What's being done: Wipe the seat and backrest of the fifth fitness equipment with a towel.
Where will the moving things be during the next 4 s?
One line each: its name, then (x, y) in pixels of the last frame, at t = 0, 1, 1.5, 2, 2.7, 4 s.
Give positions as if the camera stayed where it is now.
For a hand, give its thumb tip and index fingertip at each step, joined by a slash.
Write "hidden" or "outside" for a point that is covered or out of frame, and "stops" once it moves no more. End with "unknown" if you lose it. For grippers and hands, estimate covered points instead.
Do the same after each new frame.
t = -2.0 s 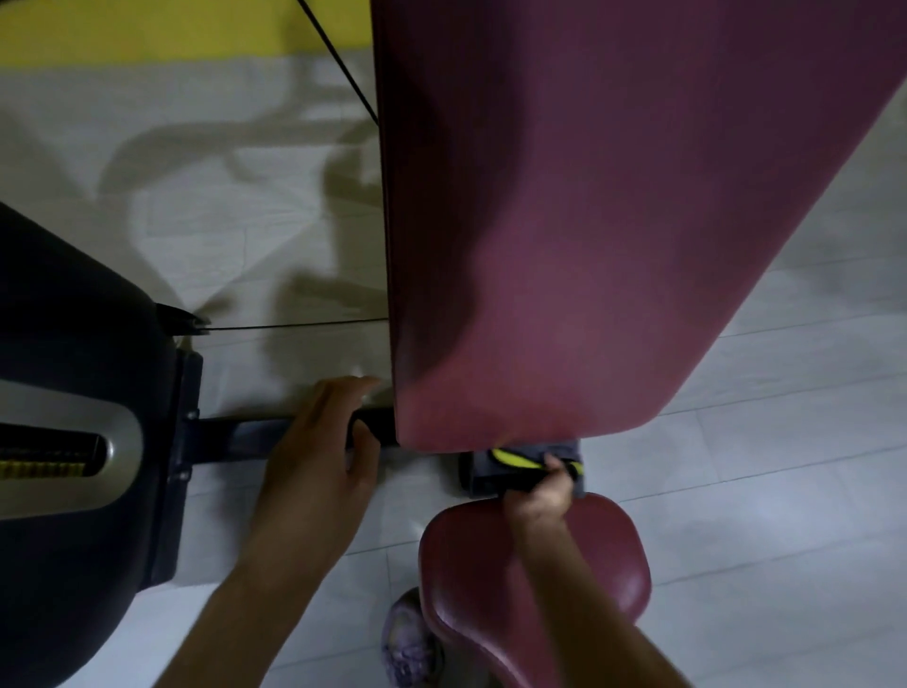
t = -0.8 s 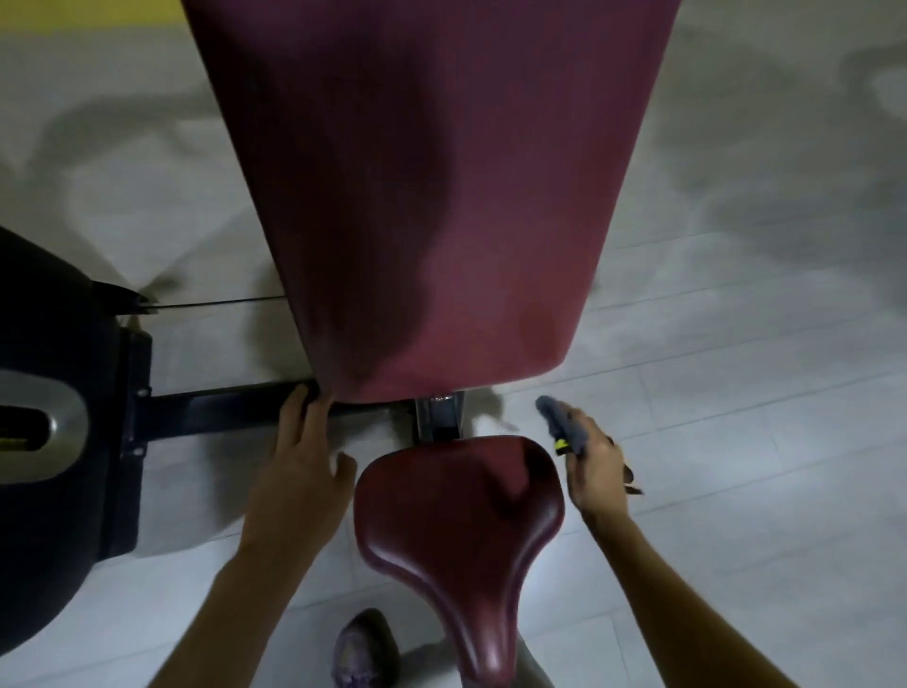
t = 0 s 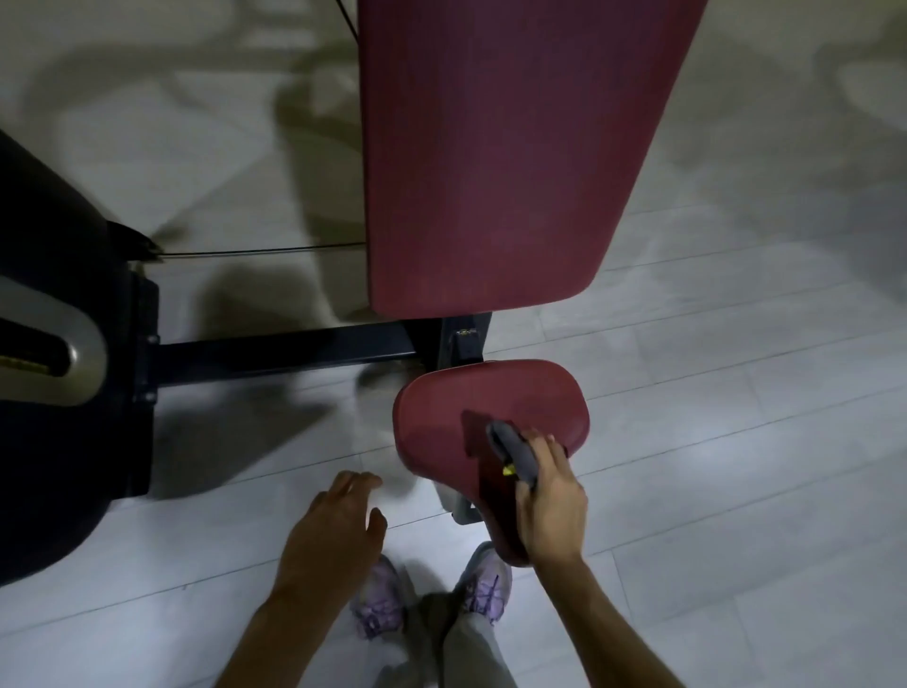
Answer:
gray and yellow towel: (513, 451) outside hidden hidden hidden hidden
left hand: (376, 502)/(379, 470) outside/(430, 637) unknown
right hand: (528, 476)/(524, 435) (609, 670)/(610, 646) unknown

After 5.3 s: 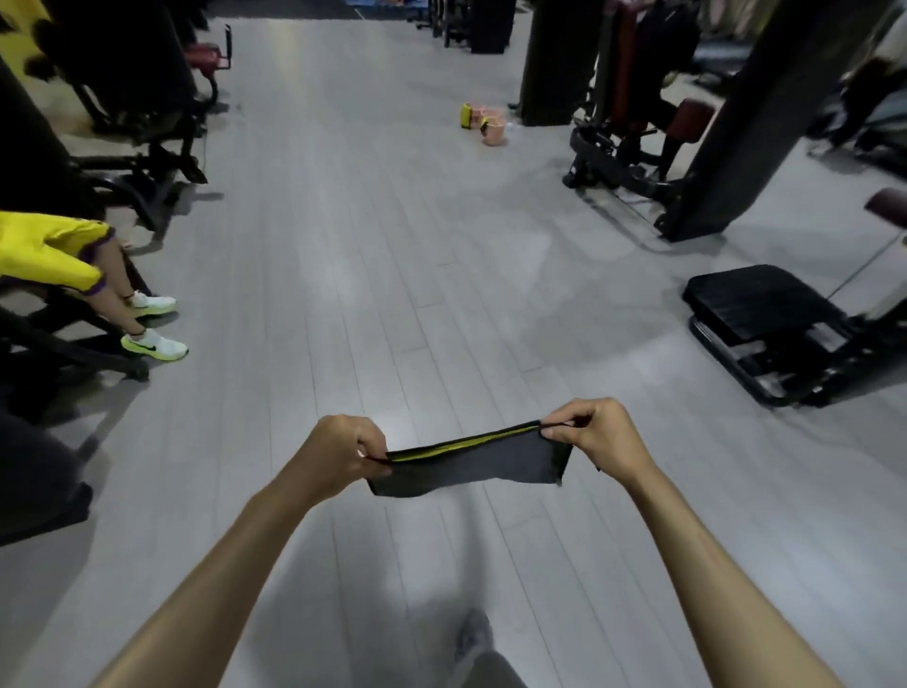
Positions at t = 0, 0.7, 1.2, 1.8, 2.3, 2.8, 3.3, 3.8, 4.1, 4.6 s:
gray and yellow towel: (471, 460) (416, 212) (425, 126) (419, 87) (420, 52) (427, 25) (416, 15) (437, 13) (442, 9) (452, 17)
left hand: (379, 484)/(376, 476) (361, 213)/(363, 203) (379, 125)/(383, 129) (395, 70)/(400, 72) (421, 48)/(425, 46) (427, 30)/(428, 21) (412, 12)/(415, 11) (433, 4)/(435, 7) outside/(438, 0) (448, 11)/(444, 13)
right hand: (545, 439)/(545, 428) (461, 207)/(466, 200) (461, 118)/(469, 119) (445, 85)/(441, 92) (424, 53)/(417, 57) (434, 18)/(424, 29) (429, 17)/(426, 20) (443, 12)/(442, 20) (447, 10)/(445, 17) (458, 16)/(461, 15)

